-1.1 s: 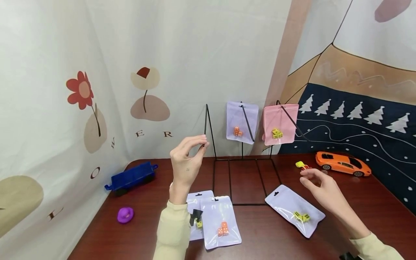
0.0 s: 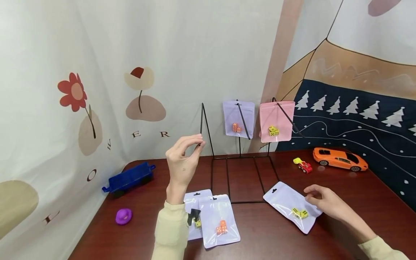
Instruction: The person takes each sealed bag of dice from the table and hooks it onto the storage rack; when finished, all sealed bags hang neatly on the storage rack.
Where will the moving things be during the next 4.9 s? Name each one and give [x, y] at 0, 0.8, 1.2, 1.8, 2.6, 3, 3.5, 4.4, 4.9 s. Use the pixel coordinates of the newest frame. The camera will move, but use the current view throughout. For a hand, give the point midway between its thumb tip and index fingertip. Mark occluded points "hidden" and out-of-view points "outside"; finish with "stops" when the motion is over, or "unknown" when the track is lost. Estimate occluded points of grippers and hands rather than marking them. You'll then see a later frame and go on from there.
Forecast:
lavender bag of yellow dice: [293, 207] [293, 207] [293, 204] [294, 205] [288, 196] [279, 192] [275, 184] [263, 171] [262, 170]
right hand: [300, 197] [299, 198] [304, 199] [304, 202] [300, 196] [291, 191] [288, 183] [276, 170] [271, 168]

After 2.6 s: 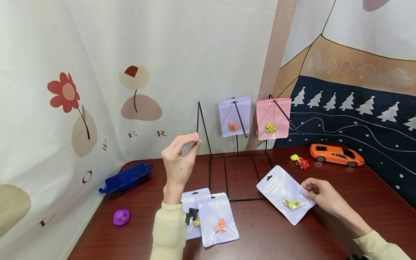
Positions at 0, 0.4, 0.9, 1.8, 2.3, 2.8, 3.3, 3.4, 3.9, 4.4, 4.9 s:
lavender bag of yellow dice: [286, 194] [277, 188] [272, 179] [258, 163] [253, 161] [252, 158] [250, 155] [250, 154] [247, 149] [246, 145] [245, 141]
right hand: [297, 193] [289, 188] [286, 180] [273, 167] [269, 166] [266, 164] [263, 163] [263, 162] [260, 157] [257, 154] [256, 149]

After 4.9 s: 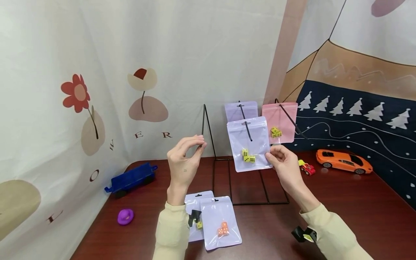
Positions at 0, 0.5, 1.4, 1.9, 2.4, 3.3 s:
lavender bag of yellow dice: [250, 144] [247, 140] [245, 132] [244, 128] [244, 126] [241, 122]
right hand: [260, 153] [258, 149] [255, 140] [253, 137] [253, 134] unknown

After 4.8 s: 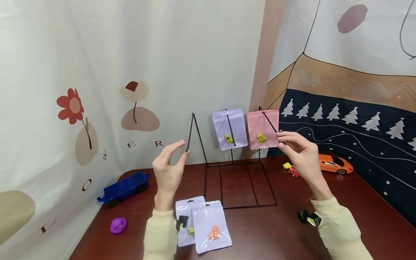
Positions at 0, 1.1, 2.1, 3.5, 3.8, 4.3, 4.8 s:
lavender bag of yellow dice: [187, 220] [187, 220] [189, 213] [194, 182] [192, 178] [192, 172] [191, 170]
left hand: [181, 147] [170, 210] [174, 215] [172, 190] [171, 187] [172, 181] [171, 179]

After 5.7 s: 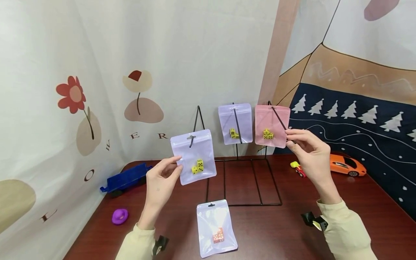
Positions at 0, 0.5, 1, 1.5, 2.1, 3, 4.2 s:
lavender bag of yellow dice: [194, 157] [196, 152] [199, 146] [198, 142] [201, 135] [202, 128] [199, 124]
left hand: [176, 163] [178, 157] [182, 151] [181, 146] [185, 139] [185, 131] [184, 128]

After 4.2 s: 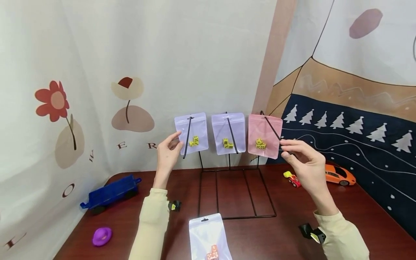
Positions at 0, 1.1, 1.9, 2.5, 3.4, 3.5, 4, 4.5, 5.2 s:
lavender bag of orange dice: [210, 240] [210, 240] [210, 240] [213, 246] [213, 247] [214, 247] [214, 247] [212, 239] [214, 231]
left hand: [176, 137] [164, 157] [184, 232] [188, 234] [192, 226] [194, 225] [194, 225] [195, 223] [194, 220]

